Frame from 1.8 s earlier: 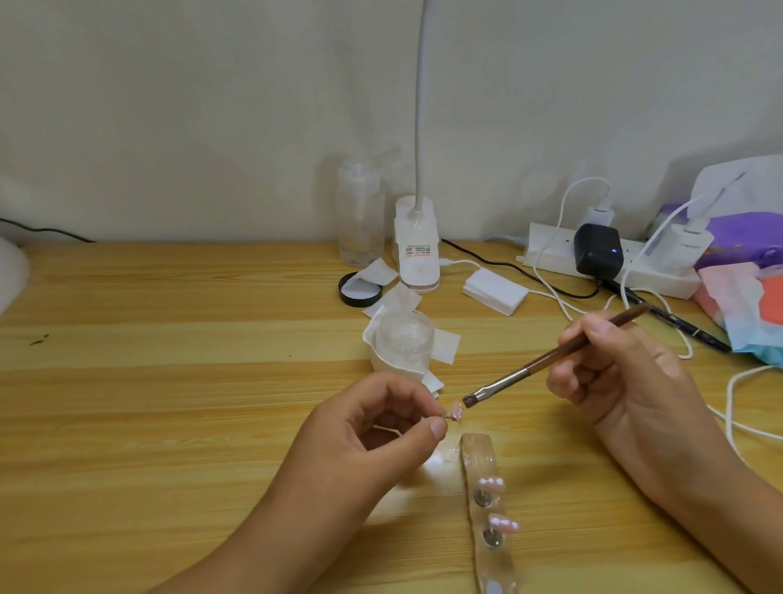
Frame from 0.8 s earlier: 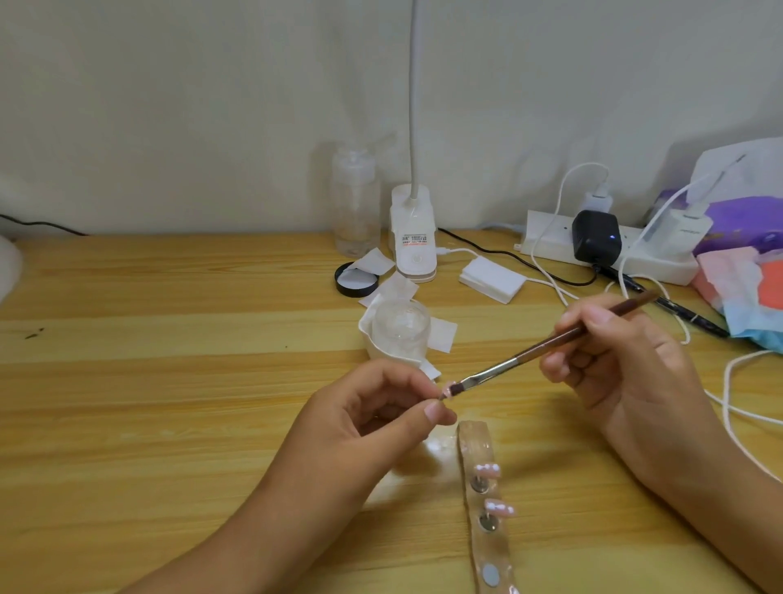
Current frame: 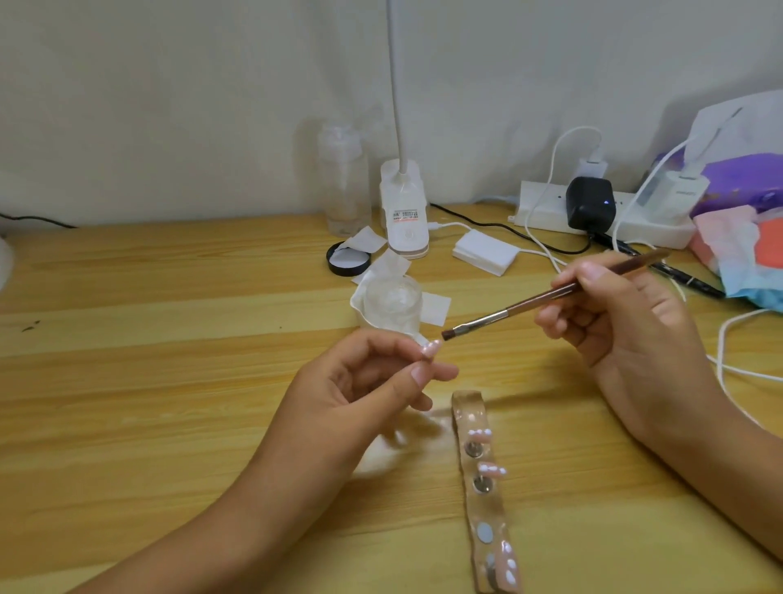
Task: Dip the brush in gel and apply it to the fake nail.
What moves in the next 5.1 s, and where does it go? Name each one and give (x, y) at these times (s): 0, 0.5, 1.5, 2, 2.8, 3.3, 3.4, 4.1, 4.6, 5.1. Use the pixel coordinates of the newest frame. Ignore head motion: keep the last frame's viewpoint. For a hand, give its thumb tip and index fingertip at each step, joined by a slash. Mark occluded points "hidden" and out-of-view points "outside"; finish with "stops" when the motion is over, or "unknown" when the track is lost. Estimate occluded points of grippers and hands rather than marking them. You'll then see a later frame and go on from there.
brown-handled nail brush: (554, 294) (574, 277) (578, 284) (435, 205) (488, 228) (526, 272) (523, 271) (510, 210) (443, 286) (537, 270)
pink fake nail on metal stand: (432, 349) (466, 486) (499, 525) hidden hidden hidden hidden hidden hidden hidden
large pink fake nail on metal stand: (505, 566) (505, 566) outside (313, 291) (324, 291) (322, 289) (324, 290) (343, 282) (352, 288) (340, 280)
left hand: (431, 372)/(430, 361) (475, 499)/(473, 489) (512, 565)/(510, 562) (339, 302)/(344, 292) (335, 302)/(342, 288) (332, 314)/(346, 293) (332, 317)/(346, 297) (356, 287)/(360, 301) (358, 298)/(380, 282) (358, 295)/(369, 288)
right hand: (579, 265)/(562, 282) (595, 251)/(584, 269) (602, 255)/(583, 271) (419, 194)/(416, 215) (489, 222)/(464, 222) (555, 269)/(521, 264) (553, 269)/(515, 265) (506, 171)/(481, 200) (429, 289)/(416, 293) (551, 267)/(518, 262)

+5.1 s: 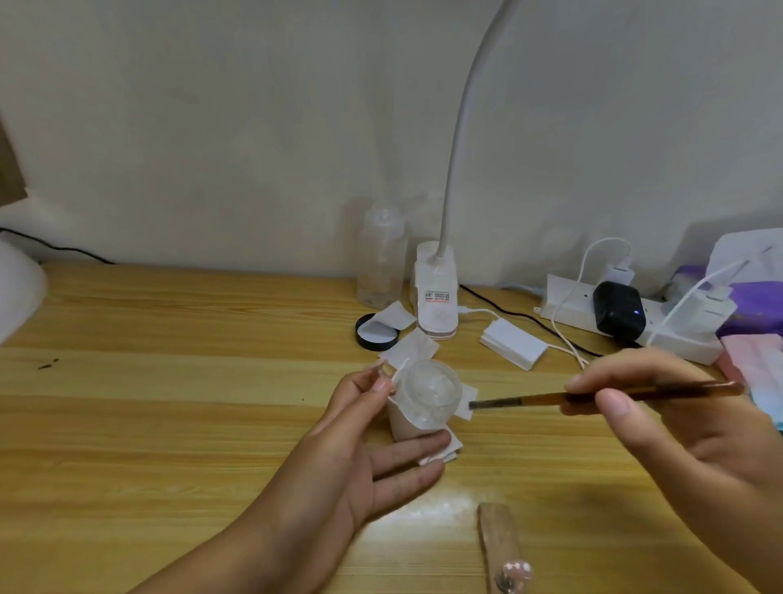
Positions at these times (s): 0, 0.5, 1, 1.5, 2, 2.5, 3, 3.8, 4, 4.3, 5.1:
brown-handled nail brush: (593, 397) (583, 388) (578, 422) (587, 414) (595, 432) (596, 436) (593, 414) (603, 429) (598, 430) (591, 437) (589, 429)
large pink fake nail on metal stand: (382, 369) (430, 428) (439, 422) (459, 441) (463, 447) (449, 444) (455, 450) (468, 456) (469, 464) (466, 471) (477, 489)
left hand: (398, 388)/(409, 380) (436, 467)/(422, 446) (445, 459)/(436, 441) (458, 474)/(457, 449) (461, 474)/(459, 456) (456, 474)/(447, 467) (467, 486)/(467, 466) (458, 475)/(472, 465) (460, 486)/(466, 472) (459, 489)/(465, 476) (462, 505)/(470, 492)
right hand: (608, 396)/(574, 385) (611, 392)/(573, 381) (567, 438)/(563, 414) (622, 418)/(600, 414) (621, 441)/(596, 430) (624, 444)/(595, 430) (622, 408)/(601, 413) (632, 425)/(620, 431) (622, 427)/(612, 434) (608, 428)/(593, 431) (613, 420)/(598, 427)

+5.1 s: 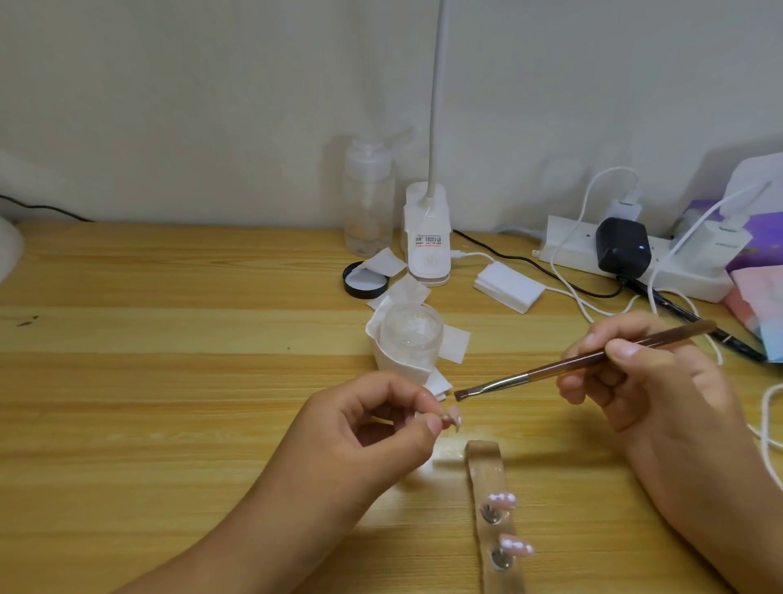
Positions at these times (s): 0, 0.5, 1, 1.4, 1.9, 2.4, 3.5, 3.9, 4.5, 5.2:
brown-handled nail brush: (581, 361) (601, 343) (598, 334) (593, 350) (590, 333) (599, 328) (625, 313) (494, 251) (495, 261) (532, 307)
large pink fake nail on metal stand: (453, 418) (461, 392) (460, 390) (459, 394) (451, 400) outside outside hidden hidden hidden
pink fake nail on metal stand: (500, 502) (500, 502) (500, 502) (500, 502) (500, 502) (500, 502) (400, 368) (343, 321) (357, 325) (420, 366)
left hand: (442, 437)/(453, 426) (448, 426)/(460, 405) (461, 442)/(454, 415) (461, 440)/(456, 419) (456, 430)/(454, 416) outside (440, 392)/(423, 385) (369, 330)/(366, 326) (382, 337)/(374, 338) (433, 398)/(428, 376)
right hand: (608, 351)/(590, 358) (624, 332)/(598, 326) (625, 329)/(613, 330) (645, 350)/(602, 338) (611, 321)/(593, 318) (615, 311)/(605, 313) (622, 305)/(596, 301) (465, 244)/(464, 259) (502, 244)/(475, 255) (564, 290)/(521, 297)

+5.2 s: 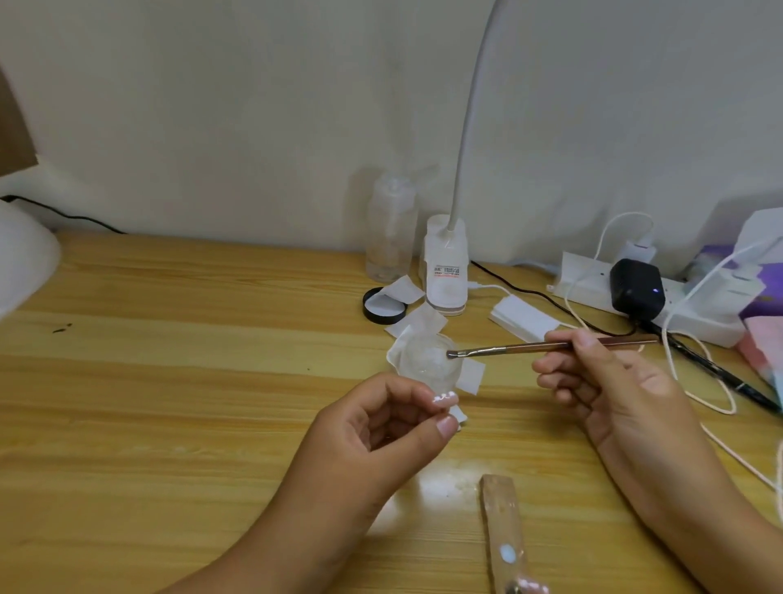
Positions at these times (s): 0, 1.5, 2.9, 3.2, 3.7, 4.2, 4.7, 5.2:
brown-handled nail brush: (551, 347) (576, 371) (583, 376) (580, 379) (577, 374) (581, 374) (575, 384) (588, 376)
pink fake nail on metal stand: (444, 400) (459, 412) (476, 428) (479, 444) (481, 453) (483, 436) (482, 438) (477, 428)
left hand: (456, 433)/(452, 411) (465, 445)/(466, 439) (477, 454)/(486, 438) (471, 466)/(477, 452) (476, 478)/(479, 462) (487, 458)/(489, 447) (474, 459)/(486, 449) (476, 458)/(480, 436)
right hand: (582, 333)/(539, 336) (607, 355)/(582, 363) (607, 341)/(595, 363) (604, 345)/(587, 364) (607, 346)/(581, 364) (604, 339)/(593, 363) (589, 345)/(580, 370) (601, 344)/(595, 367)

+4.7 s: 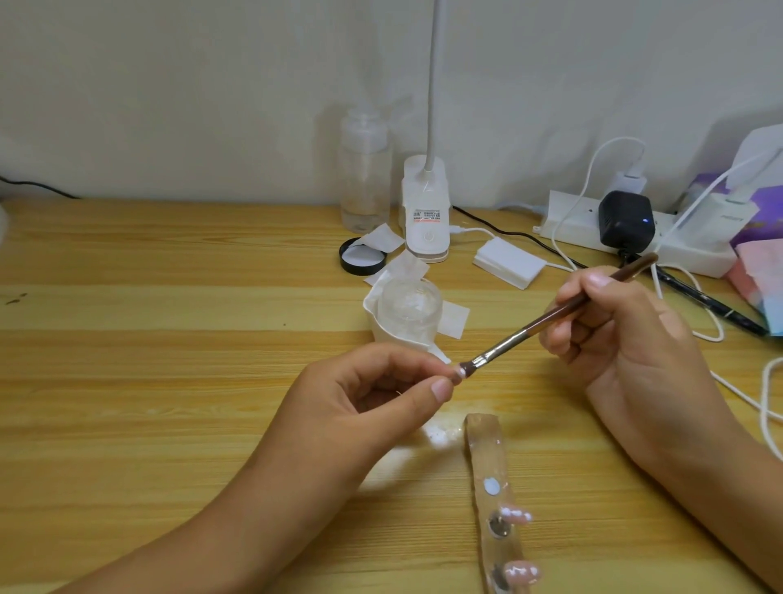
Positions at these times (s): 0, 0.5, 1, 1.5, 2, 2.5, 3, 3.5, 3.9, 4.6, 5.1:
brown-handled nail brush: (559, 314) (573, 305) (570, 302) (577, 291) (580, 290) (582, 283) (582, 290) (572, 310) (562, 317) (558, 315) (567, 315)
pink fake nail on metal stand: (460, 372) (455, 363) (449, 357) (507, 471) stops
pink fake nail on metal stand: (511, 517) (511, 517) (511, 517) (511, 517) (511, 517) (524, 538) (453, 370) (456, 378) (459, 383) (462, 393) (441, 367)
left hand: (451, 394)/(463, 382) (453, 392)/(458, 371) (449, 394)/(452, 372) (515, 494)/(519, 480) (508, 552)/(516, 498) (526, 510)/(488, 526) (459, 409)/(455, 383) (461, 419)/(452, 398) (456, 421)/(450, 402) (459, 412)/(466, 402) (464, 412)/(450, 390)
right hand: (574, 273)/(563, 297) (587, 273)/(579, 294) (588, 273)/(577, 289) (595, 263)/(587, 279) (600, 263)/(586, 277) (613, 253)/(582, 271) (614, 252)/(588, 279) (589, 279)/(581, 292) (577, 284)/(573, 301) (585, 280)/(565, 300) (582, 278)/(573, 298)

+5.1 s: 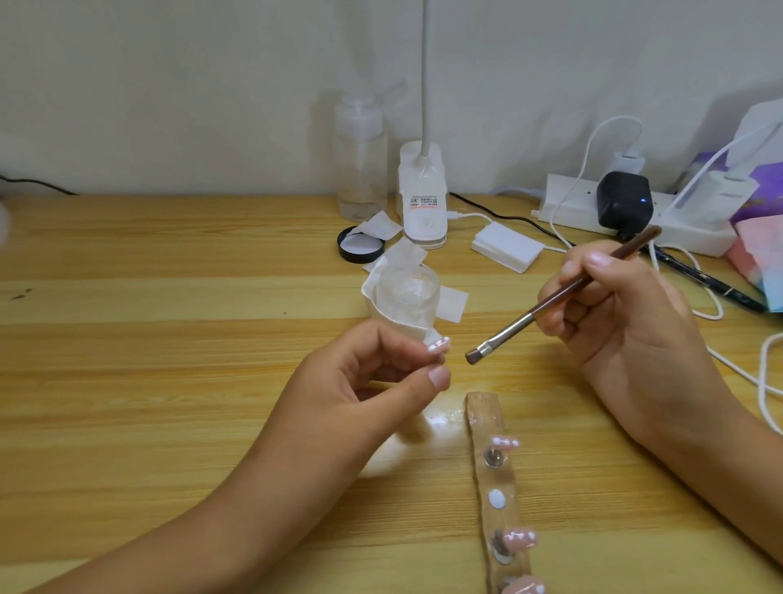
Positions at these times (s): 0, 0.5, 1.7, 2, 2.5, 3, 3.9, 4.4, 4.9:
brown-handled nail brush: (563, 294) (552, 293) (564, 287) (556, 299) (553, 293) (556, 290) (573, 275) stops
pink fake nail on metal stand: (516, 540) (516, 540) (516, 540) (516, 540) (516, 540) (516, 540) (516, 540) (518, 538) (486, 519)
pink fake nail on metal stand: (438, 347) (439, 354) (459, 367) (463, 372) (464, 371) (442, 356) (521, 491) stops
left hand: (460, 390)/(447, 369) (459, 394)/(443, 381) (454, 388)/(456, 381) (454, 397)/(457, 382) (466, 405)/(460, 394) (454, 395)/(450, 377) (531, 514)/(524, 496) (518, 543)/(533, 528) (479, 504)/(473, 506)
right hand: (577, 256)/(568, 277) (568, 265)/(554, 281) (575, 250)/(571, 273) (564, 258)/(560, 286) (567, 253)/(556, 278) (574, 261)/(557, 275) (585, 244)/(581, 263) stops

